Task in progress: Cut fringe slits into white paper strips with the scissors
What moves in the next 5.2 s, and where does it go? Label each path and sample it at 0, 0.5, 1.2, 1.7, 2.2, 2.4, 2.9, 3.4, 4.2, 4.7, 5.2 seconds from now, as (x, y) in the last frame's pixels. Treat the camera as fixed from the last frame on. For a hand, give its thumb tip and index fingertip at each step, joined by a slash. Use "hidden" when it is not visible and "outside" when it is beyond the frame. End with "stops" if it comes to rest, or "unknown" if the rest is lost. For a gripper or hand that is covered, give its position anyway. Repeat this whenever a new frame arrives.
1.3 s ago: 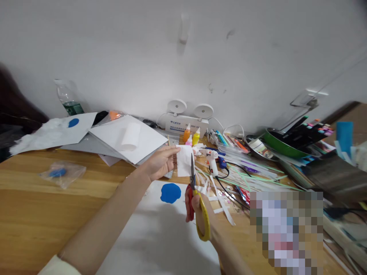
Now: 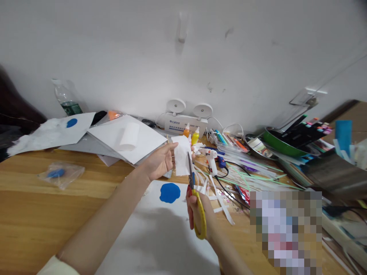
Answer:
white paper strip: (182, 156) (181, 161) (184, 161) (185, 164) (185, 163) (184, 163) (180, 163) (185, 167) (186, 168) (184, 164) (181, 165)
left hand: (179, 144)/(192, 144) (180, 147)/(194, 146) (184, 151)/(197, 149) (185, 151)/(197, 149) (185, 152)/(197, 148) (185, 151)/(196, 147) (182, 148)/(193, 144) (186, 153)/(199, 153) (190, 156)/(203, 156) (188, 153)/(200, 154) (186, 153)/(198, 155)
right hand: (186, 193)/(185, 205) (194, 196)/(183, 201) (195, 198)/(187, 201) (193, 196)/(187, 201) (189, 193)/(187, 202) (186, 190)/(188, 202) (191, 196)/(184, 202) (186, 198)/(184, 199) (194, 196)/(188, 202) (188, 192)/(188, 202) (193, 196)/(185, 201)

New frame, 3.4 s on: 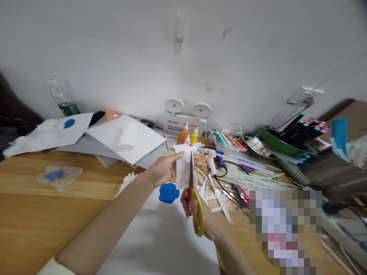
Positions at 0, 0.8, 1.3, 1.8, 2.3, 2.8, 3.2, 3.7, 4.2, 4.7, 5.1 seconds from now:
left hand: (185, 153)/(197, 153) (189, 156)/(202, 156) (186, 153)/(198, 154) (184, 153)/(196, 154) (186, 156)/(196, 153) (190, 162)/(199, 163) (187, 153)/(199, 155) (187, 155)/(201, 155) (185, 152)/(197, 150) (185, 151)/(198, 153) (183, 151)/(192, 151)
right hand: (185, 199)/(183, 200) (193, 196)/(187, 202) (187, 192)/(187, 202) (191, 196)/(184, 201) (190, 195)/(185, 199) (192, 194)/(188, 201) (195, 195)/(191, 212) (197, 195)/(192, 213) (193, 193)/(191, 209) (197, 198)/(184, 207) (196, 196)/(186, 207)

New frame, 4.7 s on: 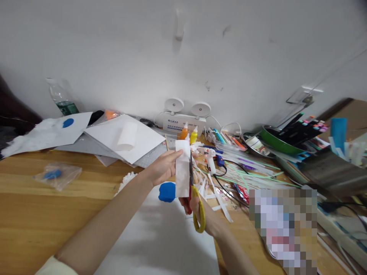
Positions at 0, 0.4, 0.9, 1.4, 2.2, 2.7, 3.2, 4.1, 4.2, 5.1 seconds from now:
white paper strip: (182, 169) (182, 168) (184, 171) (187, 172) (187, 173) (184, 174) (186, 177) stops
left hand: (185, 151)/(198, 152) (183, 151)/(192, 150) (186, 153)/(198, 153) (188, 155)/(200, 154) (187, 153)/(199, 152) (186, 152)/(197, 153) (188, 156)/(201, 156) (187, 156)/(200, 157) (186, 156)/(199, 157) (188, 160)/(196, 163)
right hand: (197, 197)/(184, 206) (196, 195)/(186, 206) (195, 195)/(189, 202) (198, 196)/(192, 206) (197, 194)/(192, 205) (201, 192)/(187, 201) unknown

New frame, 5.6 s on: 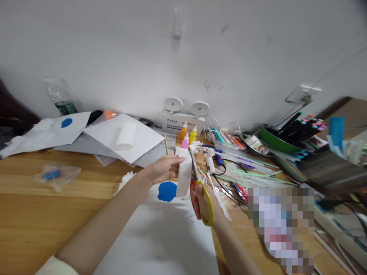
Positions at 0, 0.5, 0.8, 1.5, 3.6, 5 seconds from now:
scissors with yellow and red handles: (197, 183) (197, 182) (207, 179) (213, 177) (205, 169) (188, 192)
white paper strip: (183, 173) (183, 173) (181, 173) (180, 155) (211, 204) (176, 150)
left hand: (185, 160)/(189, 162) (185, 162)/(188, 165) (184, 159)/(189, 161) (182, 147)/(179, 158) (215, 203)/(215, 212) (176, 142)/(181, 137)
right hand: (197, 184)/(197, 205) (201, 181)/(193, 197) (214, 173)/(200, 188) (198, 175)/(202, 178) (202, 179)/(205, 167) (181, 189)/(178, 190)

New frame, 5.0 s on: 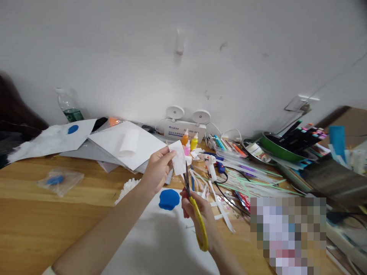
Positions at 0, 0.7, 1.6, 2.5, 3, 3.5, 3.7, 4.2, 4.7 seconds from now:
white paper strip: (178, 157) (181, 160) (181, 161) (179, 161) (178, 162) (178, 161) (178, 161) (184, 161) (187, 164)
left hand: (178, 150)/(183, 145) (183, 154)/(187, 148) (180, 154)/(186, 148) (178, 154)/(186, 150) (178, 155)/(186, 150) (177, 155)/(183, 149) (177, 155)/(183, 150) (185, 156)/(183, 164) (188, 161)/(187, 170)
right hand: (183, 197)/(180, 198) (185, 196)/(181, 202) (185, 194)/(183, 207) (186, 193)/(185, 210) (185, 194)/(186, 211) (185, 193)/(186, 211) (184, 194)/(186, 212) (187, 194)/(188, 202) (191, 199)/(187, 203)

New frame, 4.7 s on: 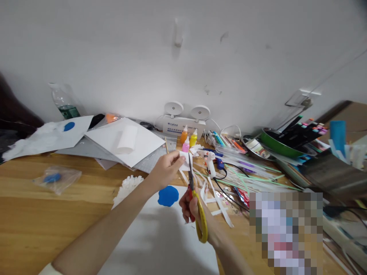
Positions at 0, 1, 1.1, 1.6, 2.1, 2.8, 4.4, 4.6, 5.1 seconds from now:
left hand: (186, 157)/(185, 166) (189, 157)/(191, 163) (189, 156)/(190, 163) (190, 161)/(184, 170) (189, 161)/(187, 170) (192, 163)/(190, 169) (184, 153)/(191, 146) stops
right hand: (189, 196)/(186, 199) (183, 197)/(182, 195) (186, 197)/(184, 195) (193, 191)/(183, 199) (196, 196)/(183, 199) (196, 193)/(186, 201) (191, 197)/(184, 204) stops

